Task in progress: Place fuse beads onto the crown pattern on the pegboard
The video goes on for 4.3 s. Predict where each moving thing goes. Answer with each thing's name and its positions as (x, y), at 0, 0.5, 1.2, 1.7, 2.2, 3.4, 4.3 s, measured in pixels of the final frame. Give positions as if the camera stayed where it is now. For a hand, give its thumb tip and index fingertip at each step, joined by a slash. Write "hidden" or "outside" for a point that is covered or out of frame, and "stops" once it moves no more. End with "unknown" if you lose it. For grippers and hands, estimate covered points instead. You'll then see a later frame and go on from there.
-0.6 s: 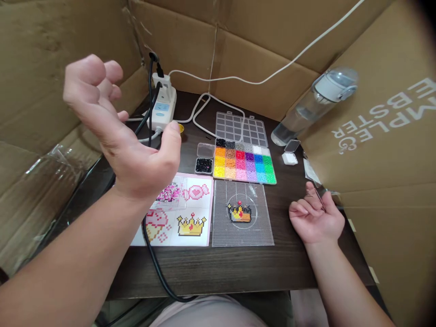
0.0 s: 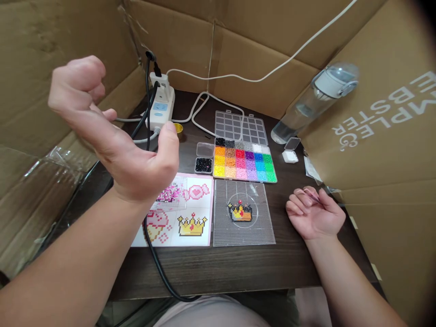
pink tweezers: (315, 197) (303, 191) (258, 152) (254, 162) (252, 163) (273, 198) (269, 209)
left hand: (169, 143)/(98, 72) (174, 145)/(103, 78) (196, 105)/(191, 97) (186, 136)/(183, 130) (186, 133)/(184, 126) (187, 130)/(185, 125) (184, 134)/(183, 121)
right hand: (320, 193)/(317, 200) (308, 192)/(305, 184) (245, 153)/(244, 153) (243, 159)/(240, 160) (243, 160)/(240, 162) (268, 198)/(264, 196) (264, 210)/(260, 209)

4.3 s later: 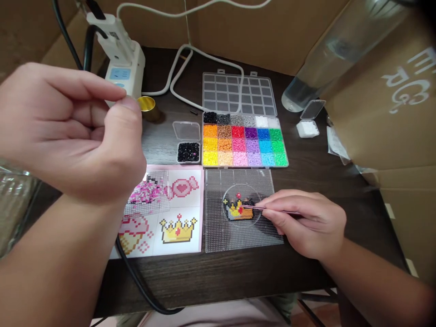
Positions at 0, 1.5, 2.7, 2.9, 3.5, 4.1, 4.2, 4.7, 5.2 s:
pink tweezers: (274, 211) (272, 209) (262, 183) (262, 191) (263, 190) (264, 187) (264, 185) (265, 185) (266, 175)
right hand: (267, 211)/(262, 212) (266, 210)/(263, 208) (272, 181)/(274, 182) (264, 188)/(266, 191) (265, 187)/(268, 190) (267, 183)/(273, 188) (269, 181)/(274, 187) (267, 180)/(269, 185) (275, 174)/(274, 175)

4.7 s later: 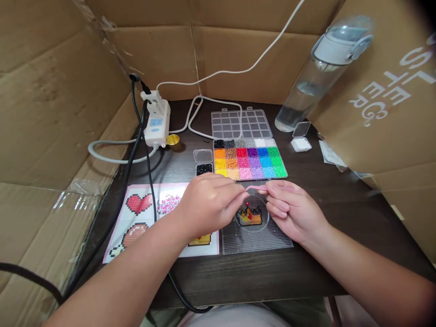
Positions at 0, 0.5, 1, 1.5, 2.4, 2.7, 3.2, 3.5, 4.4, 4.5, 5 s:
pink tweezers: (266, 190) (266, 182) (279, 183) (284, 164) (243, 170) (243, 171) (243, 171) (243, 171) (242, 171) (242, 171) (258, 166)
left hand: (246, 197)/(245, 196) (236, 187)/(235, 192) (232, 182)/(231, 186) (186, 155)/(184, 155) (191, 155)/(191, 153) stops
right hand: (267, 186)/(269, 190) (273, 181)/(272, 182) (282, 180)/(281, 180) (273, 164)/(269, 161) (235, 171)/(234, 171) (235, 171)/(235, 172) (235, 172)/(235, 173) (235, 172)/(234, 172) (235, 172)/(234, 172) (235, 171)/(235, 172) (247, 166)/(246, 167)

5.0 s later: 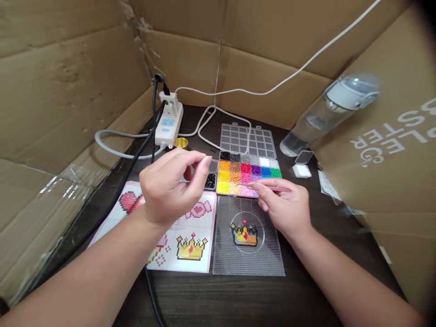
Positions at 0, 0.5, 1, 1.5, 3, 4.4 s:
pink tweezers: (264, 187) (275, 237) (273, 236) (272, 235) (278, 223) (282, 217)
left hand: (206, 165)/(208, 164) (209, 166)/(210, 166) (208, 164)/(206, 165) (209, 163)/(206, 164) (256, 227)/(265, 224) (256, 227)/(262, 223)
right hand: (254, 185)/(252, 185) (277, 237)/(272, 235) (268, 236)/(262, 236) (267, 235)/(262, 236) (286, 220)/(284, 221) (287, 215)/(286, 216)

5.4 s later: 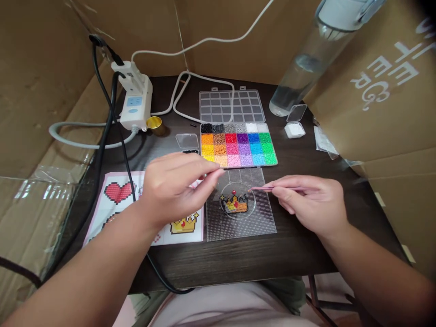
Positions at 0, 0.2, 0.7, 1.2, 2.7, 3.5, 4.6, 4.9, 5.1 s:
pink tweezers: (275, 189) (270, 197) (267, 200) (265, 200) (267, 192) (263, 196) (270, 181) (269, 189) (267, 193)
right hand: (273, 188)/(270, 187) (266, 200)/(262, 200) (259, 201)/(256, 201) (258, 201)/(253, 200) (261, 189)/(258, 189) (256, 195)/(252, 194) (264, 178)/(262, 179) (264, 187)/(261, 186) (260, 193)/(258, 193)

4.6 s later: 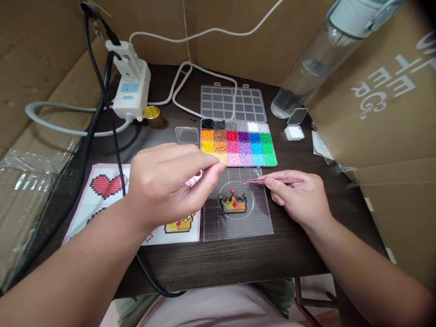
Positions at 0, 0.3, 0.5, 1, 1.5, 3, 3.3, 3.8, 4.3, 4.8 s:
pink tweezers: (271, 182) (270, 190) (268, 194) (266, 195) (268, 189) (269, 181) (269, 182) (269, 182) (271, 192) (265, 197)
right hand: (265, 179)/(262, 179) (266, 187)/(261, 186) (261, 193)/(258, 193) (259, 194)/(256, 195) (265, 188)/(262, 186) (264, 180)/(261, 179) (263, 180)/(260, 180) (264, 180)/(261, 179) (264, 189)/(259, 189) (258, 198)/(253, 197)

